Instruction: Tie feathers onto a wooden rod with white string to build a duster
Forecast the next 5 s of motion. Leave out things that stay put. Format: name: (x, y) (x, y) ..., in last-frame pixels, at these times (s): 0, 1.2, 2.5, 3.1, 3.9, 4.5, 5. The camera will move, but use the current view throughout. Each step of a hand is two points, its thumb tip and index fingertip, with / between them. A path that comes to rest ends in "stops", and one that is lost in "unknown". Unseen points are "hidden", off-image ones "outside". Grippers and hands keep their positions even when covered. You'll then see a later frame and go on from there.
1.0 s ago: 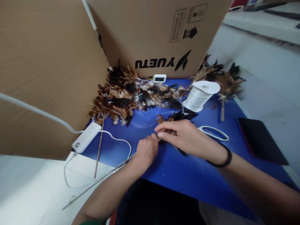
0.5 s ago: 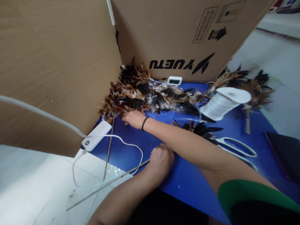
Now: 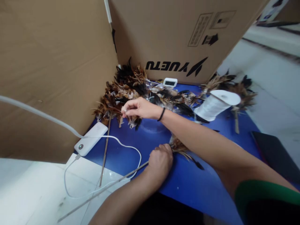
feather duster on wooden rod: (172, 146) (175, 150) (175, 149) (170, 141) (163, 128) (159, 124) (160, 124)
white string: (185, 123) (185, 123) (185, 123) (185, 123) (171, 131) (172, 137) (184, 153)
small brown feather tuft: (127, 116) (177, 146) (178, 146) hidden hidden hidden hidden
right hand: (126, 114)/(123, 114) (177, 145)/(172, 147) (177, 144)/(174, 147) (214, 136)/(210, 133) (178, 134)/(176, 130) (184, 145)/(177, 145) (201, 168)/(191, 168)

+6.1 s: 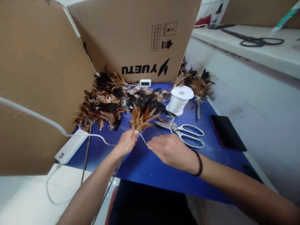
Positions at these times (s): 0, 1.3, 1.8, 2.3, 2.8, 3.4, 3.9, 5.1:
feather duster on wooden rod: hidden (128, 138) (134, 139) (138, 156) (126, 136) (130, 134) (131, 132) (133, 129)
white string: (145, 142) hidden hidden (135, 146) (155, 129) (159, 134) (160, 133) (159, 131)

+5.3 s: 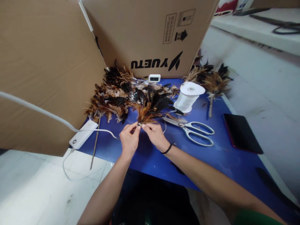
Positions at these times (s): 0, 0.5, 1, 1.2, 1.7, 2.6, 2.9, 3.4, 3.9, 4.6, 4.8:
white string: (165, 126) (165, 125) (165, 123) (165, 123) (165, 124) (165, 123) (165, 123) (167, 124) (162, 111) stops
left hand: (139, 126)/(139, 122) (138, 123)/(139, 125) (142, 123)/(146, 134) (142, 123)/(144, 134) (141, 126)/(143, 134) (143, 122)/(145, 131) (142, 124)/(140, 133) (143, 126)/(141, 133) (142, 126)/(141, 132) (140, 125)/(142, 130) (140, 124)/(142, 129)
right hand: (142, 125)/(145, 133) (142, 123)/(145, 130) (142, 125)/(145, 135) (142, 125)/(145, 135) (144, 127)/(146, 134) (144, 126)/(145, 133) (143, 127)/(143, 132) (145, 132)/(145, 137) unknown

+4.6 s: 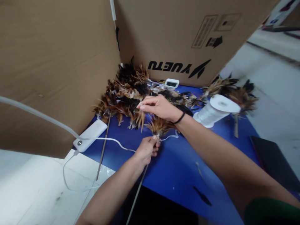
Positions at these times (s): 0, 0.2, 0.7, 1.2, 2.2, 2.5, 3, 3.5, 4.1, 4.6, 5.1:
feather duster on wooden rod: (157, 136) (156, 134) (158, 137) (160, 136) (162, 137) (161, 137) (158, 139) (159, 139) (161, 138) stops
long tan feather tuft: (141, 116) (149, 112) (157, 139) (168, 140) (165, 136) (166, 133) hidden hidden hidden hidden hidden
brown and white feather tuft: hidden hidden hidden hidden hidden hidden (117, 113) (135, 118) (170, 138) (165, 138) (162, 137)
left hand: (159, 135)/(161, 141) (159, 134)/(160, 140) (164, 140)/(160, 143) (163, 135)/(160, 144) (166, 137)/(161, 146) (163, 138)/(160, 145) (160, 144)/(158, 147) (163, 137)/(159, 145) (167, 139)/(162, 144) (170, 140)/(163, 144) (169, 140)/(162, 146)
right hand: (140, 108)/(138, 109) (165, 109)/(164, 107) (171, 143)/(167, 142) (164, 144)/(165, 147) (164, 144)/(165, 145) (170, 134)/(167, 133) (119, 122)/(120, 125) (134, 115)/(134, 116) (174, 141)/(166, 140) (164, 136)/(163, 141) (163, 136)/(162, 138)

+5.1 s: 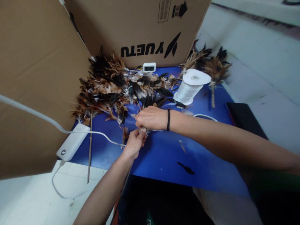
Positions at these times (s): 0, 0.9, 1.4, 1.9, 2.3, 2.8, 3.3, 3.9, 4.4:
small reddish-brown feather tuft: (125, 136) (125, 136) (125, 136) (114, 138) (137, 124) (140, 129) (143, 130) (141, 127) hidden
left hand: (148, 128)/(145, 135) (148, 127)/(144, 135) (145, 127)/(144, 134) (143, 125)/(142, 131) (145, 128)/(144, 135) (146, 129)/(145, 134) (145, 128)/(144, 134) (142, 132)/(143, 132) (143, 131)/(143, 134)
right hand: (142, 126)/(143, 128) (145, 115)/(140, 120) (121, 129)/(120, 134) (117, 134)/(118, 137) (139, 124)/(140, 128) (141, 127)/(141, 132) (145, 130)/(142, 134) (144, 128)/(143, 134) (146, 129)/(147, 133)

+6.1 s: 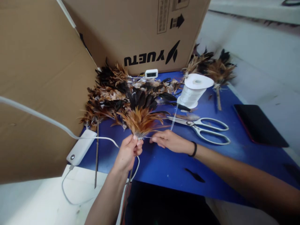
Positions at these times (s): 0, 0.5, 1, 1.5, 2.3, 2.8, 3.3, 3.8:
feather duster on wooden rod: (138, 135) (128, 138) (121, 134) (126, 132) (129, 133) (133, 133) (134, 133) (130, 132)
white string: (149, 137) (145, 136) (140, 134) (162, 115) stops
left hand: (140, 134)/(137, 142) (130, 139)/(128, 147) (122, 135)/(121, 143) (128, 134)/(125, 141) (130, 135)/(126, 142) (134, 135)/(132, 140) (135, 135)/(134, 139) (131, 134)/(131, 138)

